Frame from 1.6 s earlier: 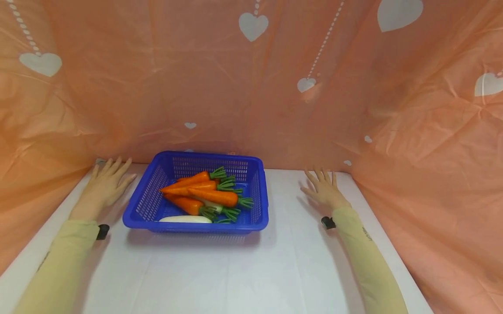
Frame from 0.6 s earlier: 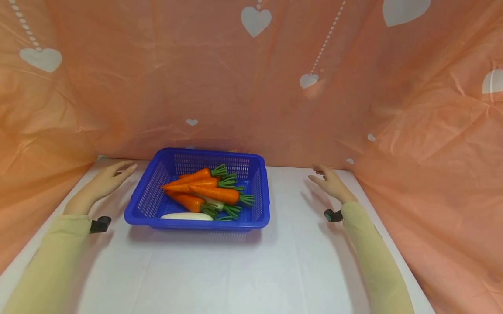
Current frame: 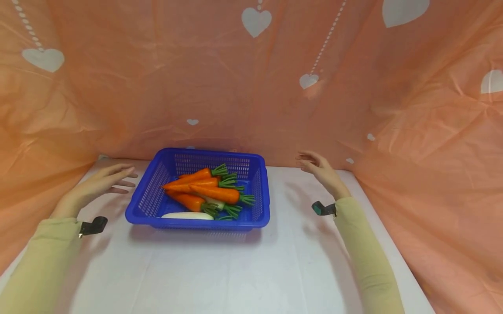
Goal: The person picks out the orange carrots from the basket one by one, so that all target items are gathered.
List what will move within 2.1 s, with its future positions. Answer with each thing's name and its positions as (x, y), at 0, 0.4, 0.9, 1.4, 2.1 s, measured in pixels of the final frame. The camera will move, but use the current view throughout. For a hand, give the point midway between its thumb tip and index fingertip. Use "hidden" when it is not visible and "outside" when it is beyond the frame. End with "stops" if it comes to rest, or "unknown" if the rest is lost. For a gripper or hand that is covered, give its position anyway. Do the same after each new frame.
left hand: (129, 171) (135, 177) (141, 180) stops
right hand: (297, 157) (276, 158) (252, 163) (231, 178) (221, 193)

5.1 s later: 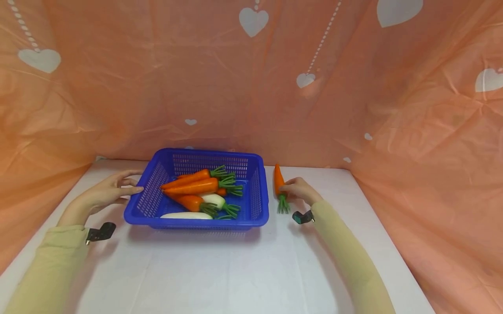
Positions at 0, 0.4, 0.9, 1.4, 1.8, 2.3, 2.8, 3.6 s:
right hand: (278, 190) (279, 189) (282, 187) (281, 187) (284, 188) (288, 174) (272, 152) (219, 173)

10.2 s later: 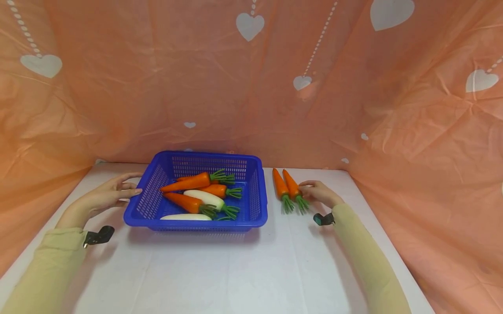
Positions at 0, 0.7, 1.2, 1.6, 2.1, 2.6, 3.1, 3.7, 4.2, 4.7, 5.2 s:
orange carrot with green top: (189, 182) (189, 182) (189, 182) (189, 182) (189, 182) (190, 184) (189, 184) (188, 184) (190, 185) (194, 175) (214, 158)
right hand: (297, 188) (291, 159) (254, 148) (225, 156) (206, 173) (194, 182) (193, 181) (192, 182) (194, 184) (200, 178) (217, 162)

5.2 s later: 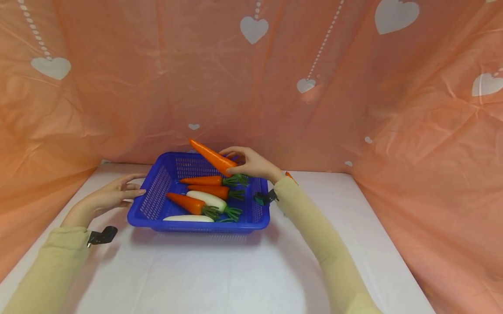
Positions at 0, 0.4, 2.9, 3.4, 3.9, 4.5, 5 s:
orange carrot with green top: (217, 160) (243, 151) hidden (307, 187) stops
right hand: (220, 164) (246, 155) unknown

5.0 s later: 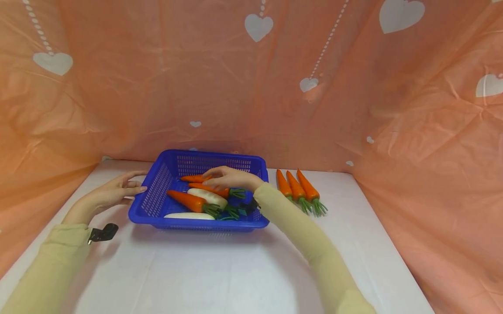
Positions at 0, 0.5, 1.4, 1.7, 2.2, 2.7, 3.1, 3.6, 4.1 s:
right hand: (200, 183) (190, 192) (190, 201) (191, 200) (191, 203) (188, 201) (185, 200) (191, 200) unknown

